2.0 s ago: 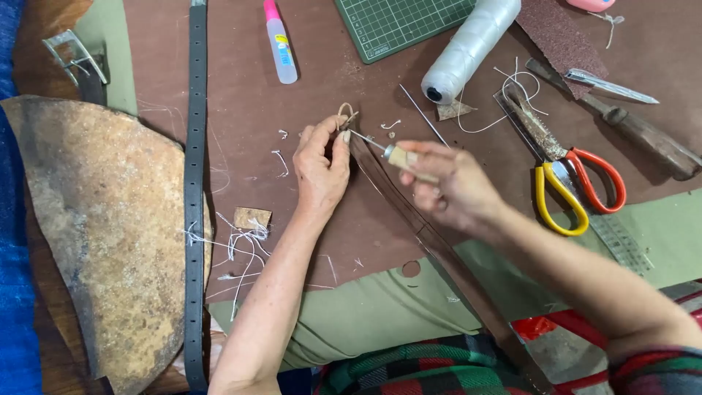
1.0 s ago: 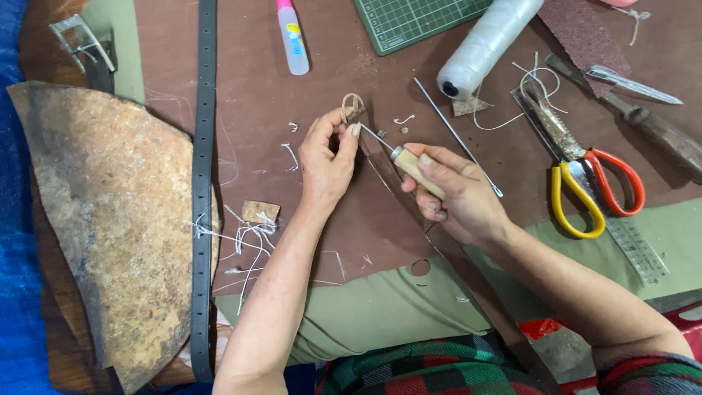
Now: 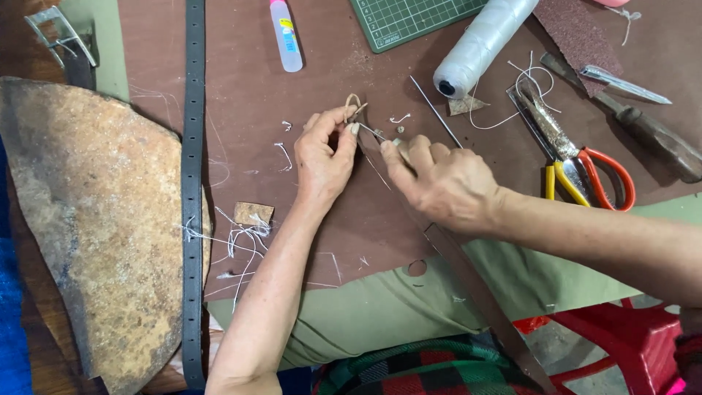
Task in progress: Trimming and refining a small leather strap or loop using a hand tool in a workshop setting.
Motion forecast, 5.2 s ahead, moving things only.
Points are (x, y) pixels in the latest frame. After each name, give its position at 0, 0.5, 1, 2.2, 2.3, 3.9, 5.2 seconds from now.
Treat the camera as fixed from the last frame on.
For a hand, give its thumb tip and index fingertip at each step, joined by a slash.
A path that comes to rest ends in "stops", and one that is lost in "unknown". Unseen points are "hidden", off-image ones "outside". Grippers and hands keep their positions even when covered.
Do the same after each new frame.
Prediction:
wooden-handled awl: (397, 148) (399, 156) (394, 159) (381, 142) (379, 142) (395, 143) (390, 173)
right hand: (415, 168)/(390, 146) (400, 164)/(395, 143) (397, 161)/(392, 147) (394, 173)/(386, 149) (393, 172)/(384, 143) (398, 159)/(388, 136) (369, 144)/(361, 107)

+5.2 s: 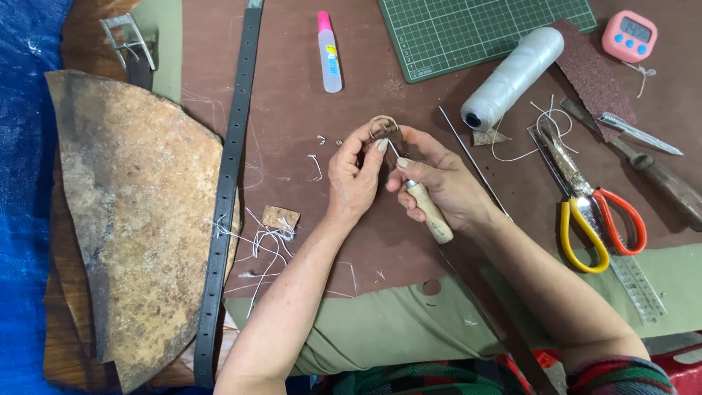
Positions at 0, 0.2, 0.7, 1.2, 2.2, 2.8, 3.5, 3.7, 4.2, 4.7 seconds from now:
wooden-handled awl: (417, 192) (419, 190) (424, 191) (426, 190) (427, 190) (425, 192) (415, 159) (419, 151) (418, 163) (412, 154)
brown leather strap with buckle: (461, 266) (462, 262) (461, 262) (459, 261) (463, 259) (465, 261) (446, 257) (451, 259) (451, 263) (446, 255)
left hand: (383, 141)/(381, 121) (380, 140)/(375, 114) (385, 142)/(376, 116) (388, 147)/(380, 124) (389, 146)/(383, 127) (387, 145)/(383, 133) (366, 131)/(361, 123) (373, 139)/(371, 131) (374, 145)/(374, 136) (371, 145)/(372, 134)
right hand: (400, 163)/(394, 129) (400, 162)/(395, 127) (402, 163)/(393, 130) (405, 162)/(395, 129) (407, 162)/(399, 128) (405, 164)/(395, 130) (418, 171)/(418, 146) (421, 174)/(424, 161) (420, 172)/(419, 155) (426, 178)/(412, 161)

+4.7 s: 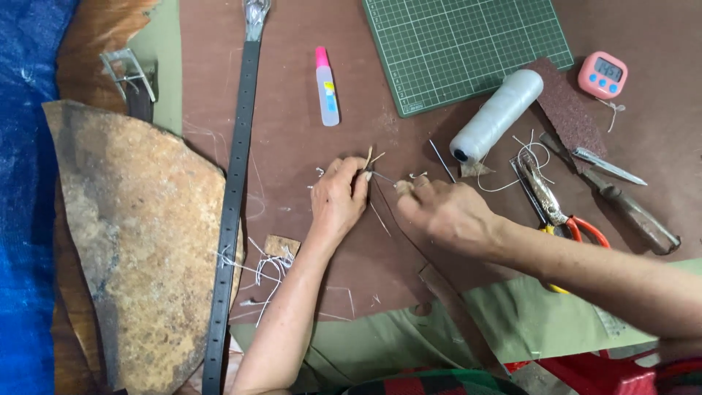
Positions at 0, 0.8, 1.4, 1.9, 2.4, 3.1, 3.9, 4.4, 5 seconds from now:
wooden-handled awl: (404, 188) (412, 176) (412, 185) (412, 191) (396, 178) (408, 184) (406, 186) (407, 185) (403, 190)
brown leather strap with buckle: (434, 281) (424, 261) (422, 261) (422, 260) (427, 261) stops
right hand: (416, 210)/(404, 195) (411, 191)/(406, 175) (415, 186)/(411, 179) (437, 184)/(414, 178) (420, 198)/(398, 180) (418, 192)/(406, 178) (412, 195)/(404, 182) (419, 193)/(407, 177) (408, 215)/(399, 188)

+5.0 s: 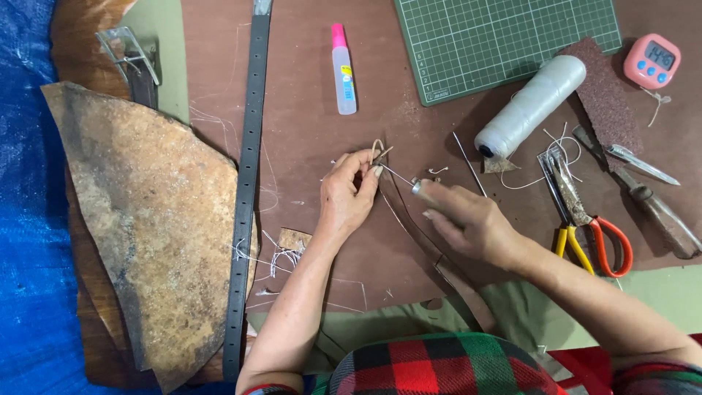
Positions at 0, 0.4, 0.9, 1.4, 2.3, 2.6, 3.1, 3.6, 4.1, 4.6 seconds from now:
wooden-handled awl: (423, 191) (426, 193) (417, 192) (431, 178) (433, 247) (453, 278) hidden hidden hidden hidden
brown leather strap with buckle: (443, 268) (440, 266) (440, 264) (444, 263) (469, 292) (486, 319) (460, 292) (462, 299) (460, 301) (450, 299)
left hand: (375, 171)/(376, 156) (374, 169)/(371, 153) (376, 167)/(374, 153) (377, 168)/(377, 156) (410, 201)/(417, 191) (436, 251)/(445, 237) (445, 298)/(452, 299) (448, 305)/(456, 310) (448, 302)/(453, 313) (434, 295)/(435, 292)
right hand: (427, 217)/(420, 189) (425, 213)/(419, 186) (423, 219)/(414, 190) (437, 193)/(424, 170) (428, 212)/(426, 186) (458, 246)/(453, 234) (469, 288)/(464, 290) (477, 302)/(474, 299) (468, 315)/(470, 312) (459, 307)/(462, 304)

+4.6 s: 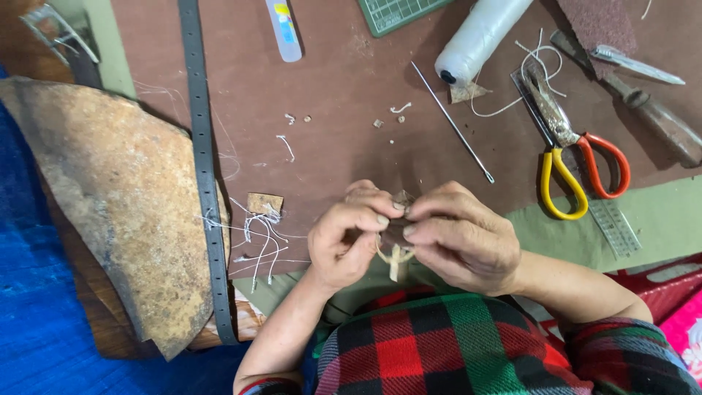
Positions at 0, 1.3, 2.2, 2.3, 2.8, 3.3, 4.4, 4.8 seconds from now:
wooden-handled awl: hidden (341, 212) (338, 215) (338, 216) (328, 229) (325, 231) (327, 228) (324, 235)
brown leather strap with buckle: (397, 233) (453, 263) (452, 264) (452, 264) (455, 267) (465, 270) (461, 259) (461, 257)
left hand: (379, 230)/(383, 228) (381, 198)/(403, 190) (373, 205)/(387, 185) (373, 205)/(385, 188) (370, 217)/(364, 201) (365, 212)/(363, 199) (359, 204)/(368, 198) (375, 203)/(374, 191)
right hand: (406, 240)/(407, 235) (388, 217)/(380, 195) (396, 211)/(390, 207) (398, 212)/(391, 207) (397, 216)/(397, 212) (401, 212)/(398, 213) (399, 210)/(410, 203) (395, 202)/(418, 194)

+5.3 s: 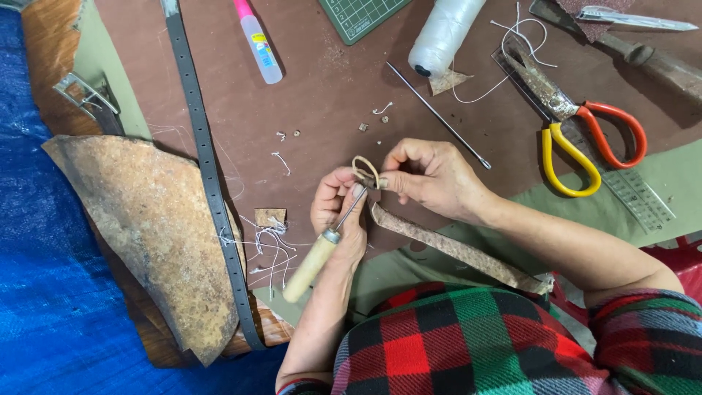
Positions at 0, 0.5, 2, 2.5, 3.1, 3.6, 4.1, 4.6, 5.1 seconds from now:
wooden-handled awl: (326, 244) (395, 221) (425, 184) (414, 189) (414, 197) (415, 195) (421, 192) (421, 193) (418, 201)
brown leather strap with buckle: (452, 247) (469, 256) (476, 245) (472, 246) (472, 245) (474, 246) stops
left hand: (360, 184)/(351, 173) (373, 161)/(355, 148) (379, 148)/(379, 145) (372, 145)/(375, 147) (368, 145)/(372, 149) (365, 148)/(368, 146) (375, 155)/(371, 145) (374, 156)/(371, 141) (384, 155)/(384, 146)
right hand: (377, 181)/(389, 175) (390, 159)/(385, 155) (380, 134)/(379, 127) (378, 144)/(374, 134) (379, 151)/(379, 145) (380, 148)/(381, 148) (384, 146)/(386, 145) (385, 150)/(387, 147) (389, 143)/(388, 147)

